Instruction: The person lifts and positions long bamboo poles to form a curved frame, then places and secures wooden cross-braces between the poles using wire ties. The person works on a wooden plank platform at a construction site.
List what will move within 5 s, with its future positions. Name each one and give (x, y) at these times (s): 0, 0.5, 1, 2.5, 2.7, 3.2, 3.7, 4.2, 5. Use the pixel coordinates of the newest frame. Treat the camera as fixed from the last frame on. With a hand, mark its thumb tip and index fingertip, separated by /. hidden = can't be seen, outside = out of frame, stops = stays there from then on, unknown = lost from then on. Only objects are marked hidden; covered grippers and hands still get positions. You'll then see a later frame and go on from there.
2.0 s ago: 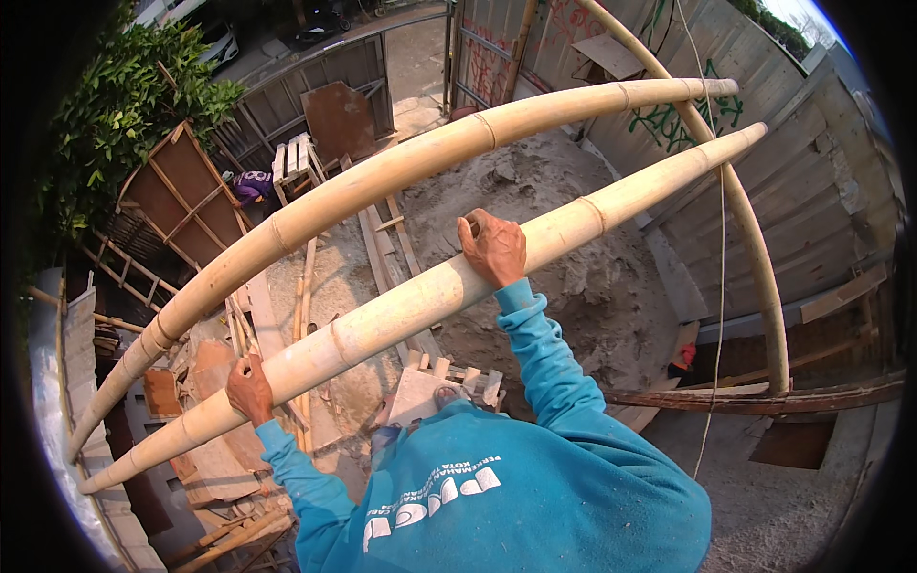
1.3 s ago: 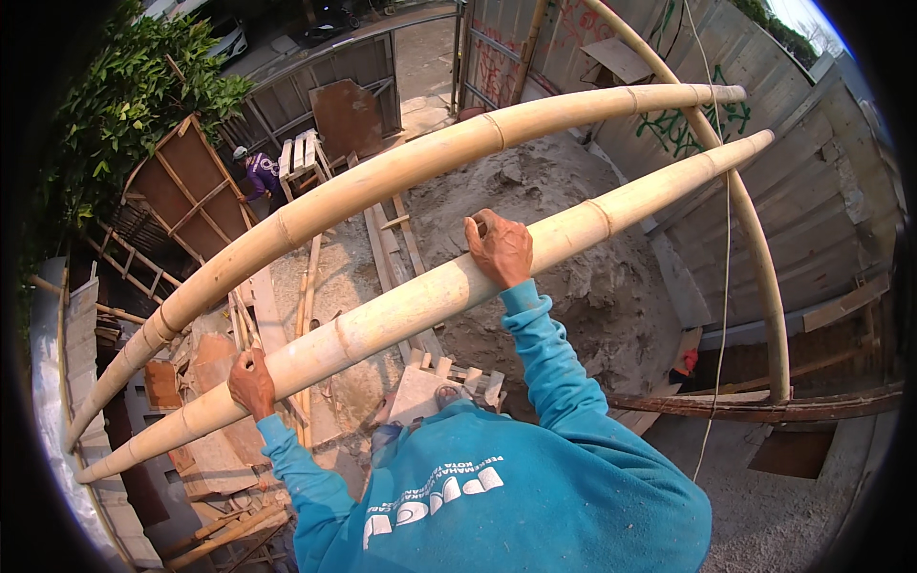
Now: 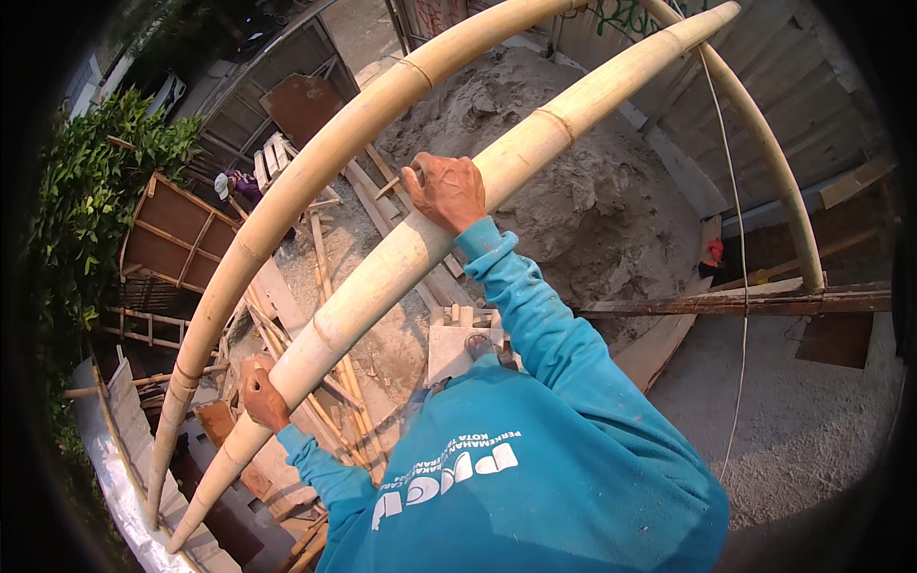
thick pale bamboo pole: (387, 272) (315, 354) (321, 335) (321, 351) (307, 345) (306, 323) (304, 316) (309, 310) (310, 319)
left hand: (257, 364)/(265, 379) (276, 350)/(279, 362) (273, 341)/(275, 353) (279, 353)/(281, 363) (278, 337)/(281, 348) (275, 320)/(281, 334) stops
right hand: (407, 171)/(422, 172) (432, 155)/(447, 154) (428, 150)/(446, 148) (433, 149)/(451, 150) (444, 140)/(458, 134) (448, 133)/(457, 124) (435, 133)/(448, 126) (426, 131)/(444, 129) (432, 139)/(445, 130)

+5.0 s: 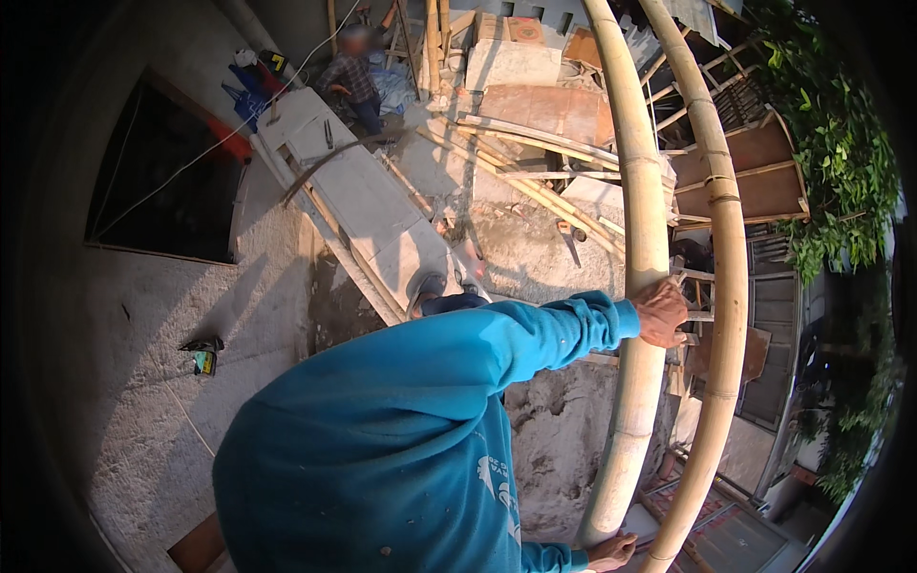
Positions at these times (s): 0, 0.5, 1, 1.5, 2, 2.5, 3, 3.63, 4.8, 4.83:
thick pale bamboo pole: (643, 351) (641, 354) (640, 354) (639, 355) (640, 353) (638, 352) (629, 361) (628, 355) (623, 365) (624, 363)

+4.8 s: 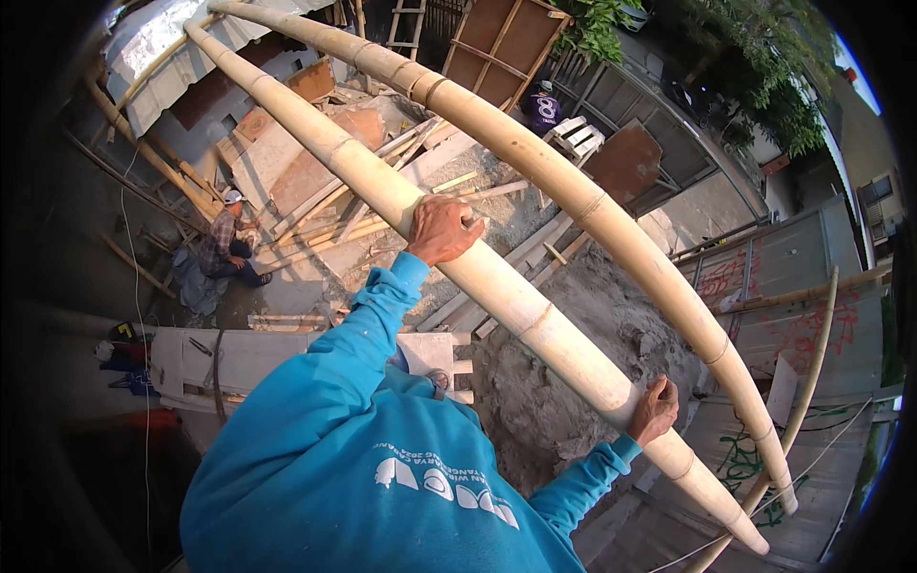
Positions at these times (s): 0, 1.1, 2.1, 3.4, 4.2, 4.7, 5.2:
thick pale bamboo pole: (484, 279) (481, 279) (482, 280) (480, 276) (475, 273) (483, 246) (498, 245)
right hand: (664, 374)/(656, 385) (662, 372)/(656, 379) (662, 373)/(656, 379) (663, 372)/(658, 378) (667, 370)/(660, 376) (669, 368)/(672, 374) (671, 367)/(676, 373)

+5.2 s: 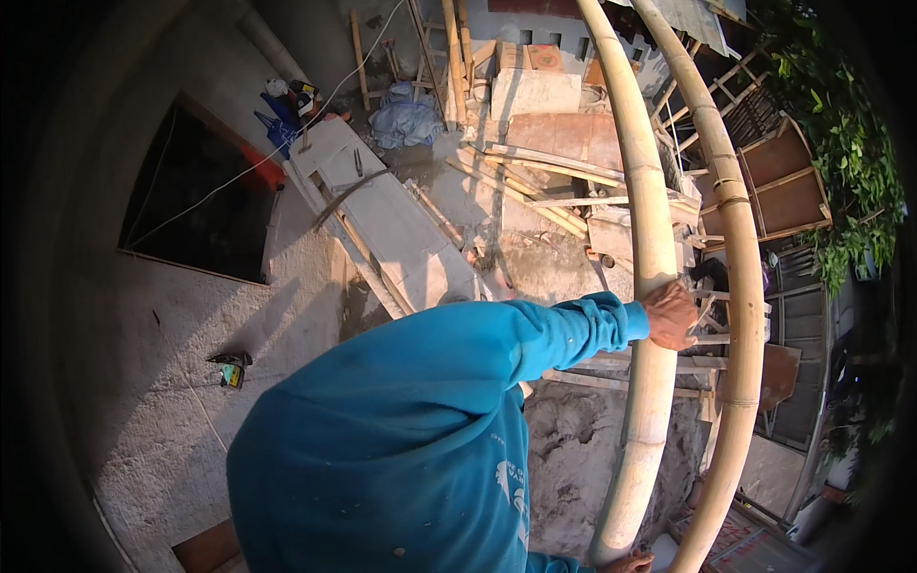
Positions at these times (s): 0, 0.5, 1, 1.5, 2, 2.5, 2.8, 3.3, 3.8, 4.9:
thick pale bamboo pole: (655, 351) (653, 354) (654, 358) (653, 358) (650, 358) (649, 357) (649, 350) (628, 238) (554, 52) (554, 52)
left hand: (687, 342)/(671, 324) (689, 342)/(674, 321) (691, 343)/(676, 321) (697, 345)/(681, 326) (711, 343)/(693, 329) (710, 347)/(693, 331) (703, 350)/(689, 336) (703, 356)/(688, 350) (507, 314)/(495, 313) (436, 320)/(422, 310)
right hand: (650, 556)/(646, 563) (651, 553)/(649, 562) (650, 553)/(650, 557) (657, 556)/(646, 556) (660, 561)/(651, 560) (659, 563)/(647, 562) (661, 568)/(647, 566) (655, 480)/(660, 480) (513, 390)/(514, 397) (472, 292)/(470, 290)

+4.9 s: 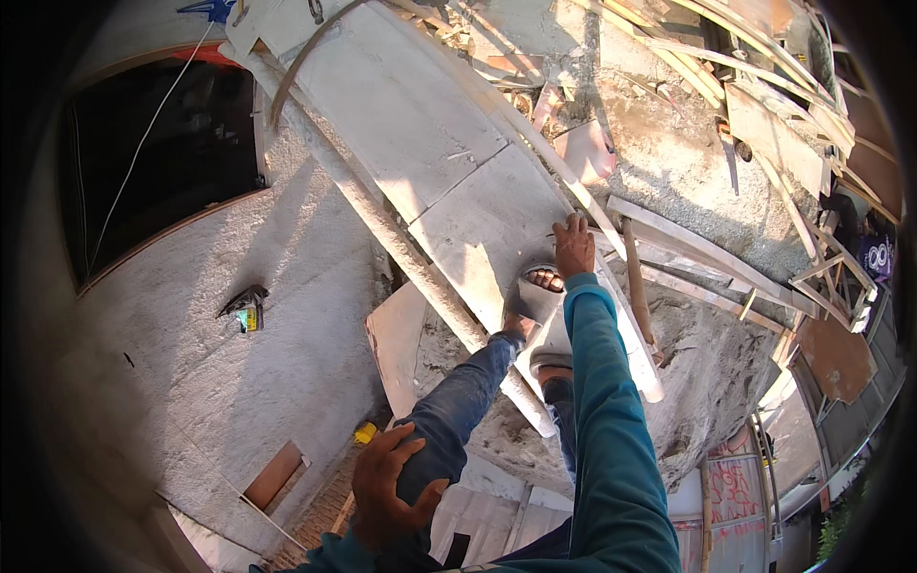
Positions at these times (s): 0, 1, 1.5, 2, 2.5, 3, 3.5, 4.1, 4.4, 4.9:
small wire tie: (562, 229) (570, 502) hidden hidden hidden hidden hidden hidden hidden hidden
left hand: (447, 484)/(419, 445) (552, 528)/(568, 508) (491, 456)/(539, 405) (409, 407)/(418, 388) (428, 432)/(439, 418) (424, 424)/(428, 404) (481, 349)/(483, 337) (558, 288)/(548, 274) (572, 314)/(562, 298) (473, 368)/(464, 356)
right hand: (561, 237)/(557, 229) (571, 491)/(583, 485) unknown

